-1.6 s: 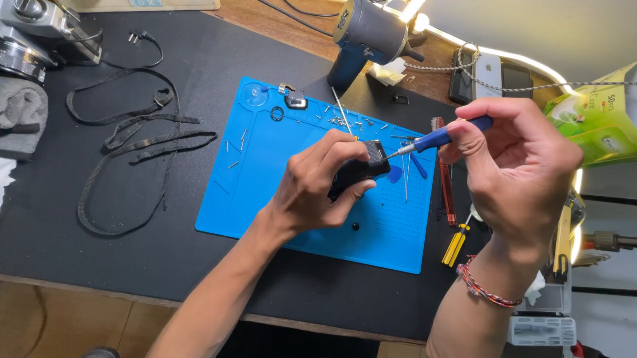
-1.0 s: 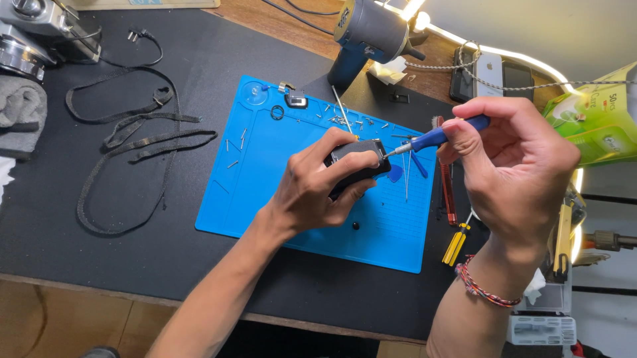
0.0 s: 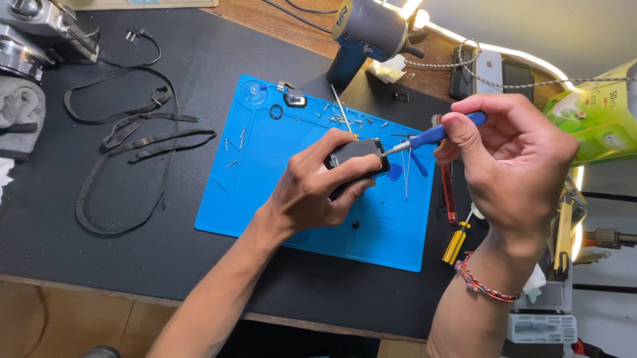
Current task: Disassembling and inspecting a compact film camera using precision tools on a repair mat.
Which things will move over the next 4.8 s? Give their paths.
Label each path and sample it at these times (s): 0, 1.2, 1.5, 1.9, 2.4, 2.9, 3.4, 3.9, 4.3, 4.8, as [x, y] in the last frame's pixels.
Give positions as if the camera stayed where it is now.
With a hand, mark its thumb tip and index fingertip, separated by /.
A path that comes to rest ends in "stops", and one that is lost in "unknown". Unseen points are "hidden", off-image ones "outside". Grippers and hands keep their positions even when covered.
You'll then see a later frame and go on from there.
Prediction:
blue-handled precision screwdriver: [433, 135] [422, 132] [416, 130] [417, 129] [414, 130] [412, 129] [411, 130] [421, 127] [431, 124] [423, 122]
left hand: [370, 180]/[378, 163] [373, 182]/[377, 146] [376, 182]/[378, 147] [375, 182]/[381, 151] [375, 181]/[381, 152] stops
right hand: [445, 112]/[455, 109] [443, 110]/[435, 106] [434, 110]/[426, 105] [437, 111]/[427, 105] [434, 111]/[424, 106] [431, 112]/[421, 107] [426, 112]/[418, 109] [440, 107]/[430, 104] [455, 100]/[449, 98] [443, 100]/[438, 98]

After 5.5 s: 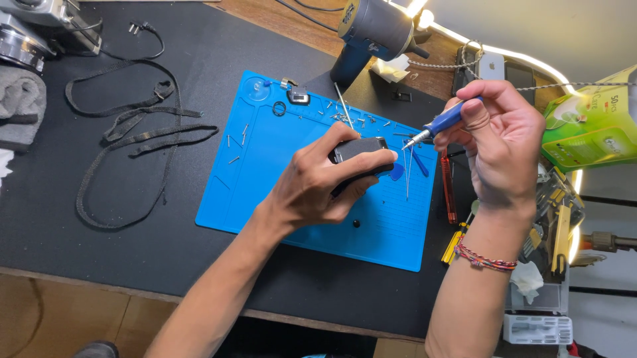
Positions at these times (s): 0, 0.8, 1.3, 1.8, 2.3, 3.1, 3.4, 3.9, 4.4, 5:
blue-handled precision screwdriver: [442, 122] [450, 129] [450, 131] [447, 138] [441, 137] stops
left hand: [375, 180]/[392, 159] [376, 178]/[390, 152] [377, 181]/[376, 141] [376, 181]/[365, 134] [376, 181]/[365, 134] [377, 182]/[368, 136] [377, 183]/[368, 137] [377, 178]/[377, 142] [377, 180]/[377, 145] [377, 179]/[389, 161]
right hand: [466, 101]/[461, 98] [474, 104]/[477, 103] [469, 108]/[474, 106] [461, 121]/[469, 120] [454, 118]/[462, 121] [455, 120]/[463, 120] [448, 120]/[457, 120] [453, 117]/[462, 120] stops

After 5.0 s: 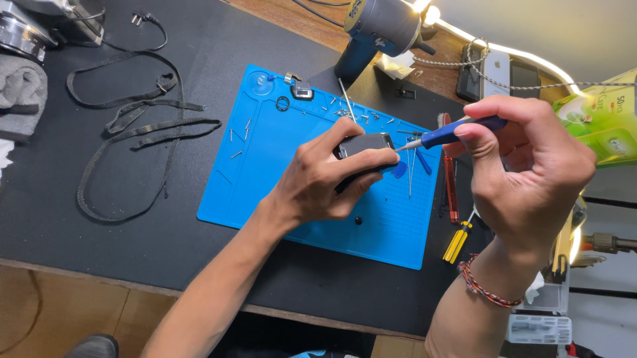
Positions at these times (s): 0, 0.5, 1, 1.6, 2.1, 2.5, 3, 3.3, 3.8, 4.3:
black compact film camera: [365, 157] [365, 156] [366, 155] [371, 163] [379, 166] stops
blue-handled precision screwdriver: [449, 134] [457, 133] [461, 132] [493, 119] [482, 131] [466, 127] [465, 127] [465, 126] [464, 124] [460, 127]
left hand: [381, 176]/[395, 159] [381, 176]/[397, 159] [382, 177]/[398, 161] [381, 186]/[401, 172] [388, 189]/[407, 176] stops
right hand: [463, 113]/[471, 116] [475, 111]/[483, 111] [481, 122]/[481, 111] [535, 119]/[501, 102] [486, 141]/[474, 111] [451, 131]/[457, 112] [453, 132]/[454, 112] [453, 128]/[452, 113] [453, 125]/[452, 110] [445, 128]/[449, 112]

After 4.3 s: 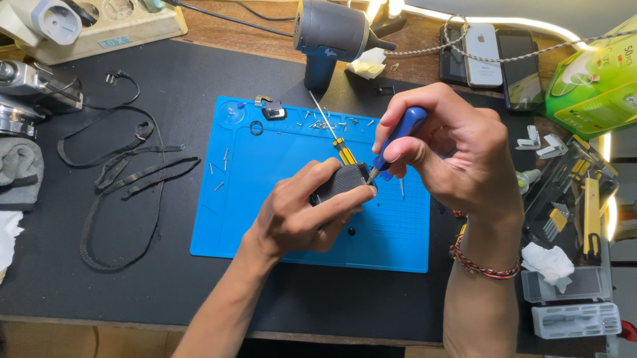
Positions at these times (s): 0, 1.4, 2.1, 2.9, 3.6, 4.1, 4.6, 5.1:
blue-handled precision screwdriver: [399, 138] [399, 140] [396, 139] [400, 134] [399, 132] [393, 132] [385, 123] [382, 121]
left hand: [355, 203]/[370, 190] [352, 202]/[368, 189] [354, 204]/[354, 181] [352, 201]/[340, 158] [369, 201]/[339, 160] [371, 195]/[343, 170] [368, 184]/[356, 175] [364, 181]/[358, 174]
right hand: [382, 143]/[388, 123] [380, 146]/[388, 124] [382, 146]/[387, 123] [405, 134]/[404, 112] [402, 126]/[401, 104] [378, 103]/[391, 105] [372, 85]/[383, 96] [369, 83]/[377, 96]

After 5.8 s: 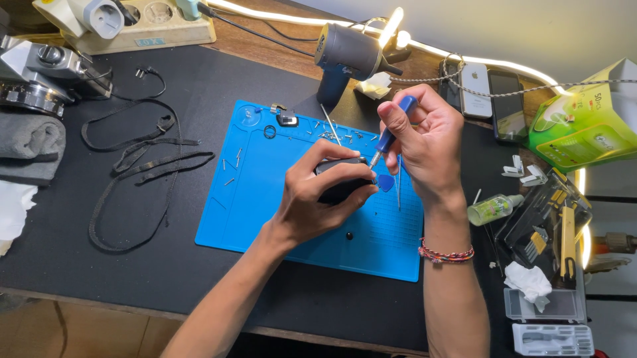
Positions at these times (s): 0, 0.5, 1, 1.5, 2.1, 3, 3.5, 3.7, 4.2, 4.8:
black compact film camera: [342, 186] [342, 187] [340, 186] [337, 181] [335, 176] [332, 175] [333, 175] [336, 173] [336, 172] [341, 174]
blue-handled precision screwdriver: [391, 131] [401, 127] [413, 158] [403, 160] [396, 159] [385, 156] [381, 156] [380, 157] [379, 155] [393, 158]
left hand: [372, 184]/[373, 175] [372, 185]/[374, 176] [370, 184]/[368, 173] [368, 180]/[366, 169] [367, 183]/[341, 150] [365, 183]/[335, 148] [367, 184]/[337, 148] stops
right hand: [383, 100]/[389, 112] [401, 94]/[402, 104] [381, 166]/[373, 165] [369, 174]/[367, 172] [362, 170]/[365, 173] [361, 167]/[365, 169] [361, 170]/[365, 168] [363, 172]/[364, 166] [363, 171]/[364, 167] [364, 168]/[371, 165]

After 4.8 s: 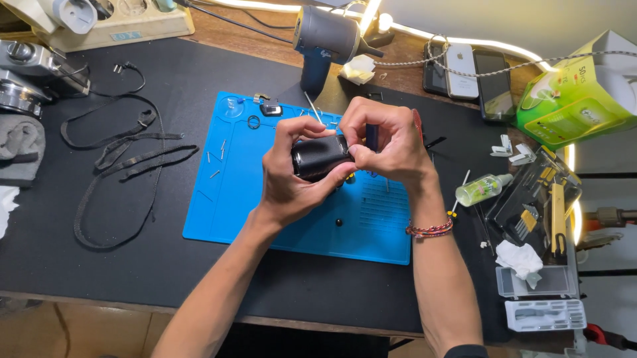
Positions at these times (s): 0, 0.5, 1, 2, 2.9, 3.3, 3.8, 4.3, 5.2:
blue-handled precision screwdriver: [372, 137] [387, 138] [388, 147] [381, 145] [377, 143] [377, 144] [386, 148] [389, 143] [383, 145]
left hand: [354, 162]/[319, 128] [355, 163]/[320, 129] [355, 169]/[322, 131] [356, 174]/[321, 133] [353, 172]/[316, 132] stops
right hand: [343, 149]/[350, 146] [352, 147]/[356, 150] [356, 150]/[356, 154] [349, 148]/[351, 154] [347, 147]/[349, 152] [348, 149]/[353, 153] [348, 158]/[351, 160] [352, 156]/[353, 152] [344, 151]/[346, 151]

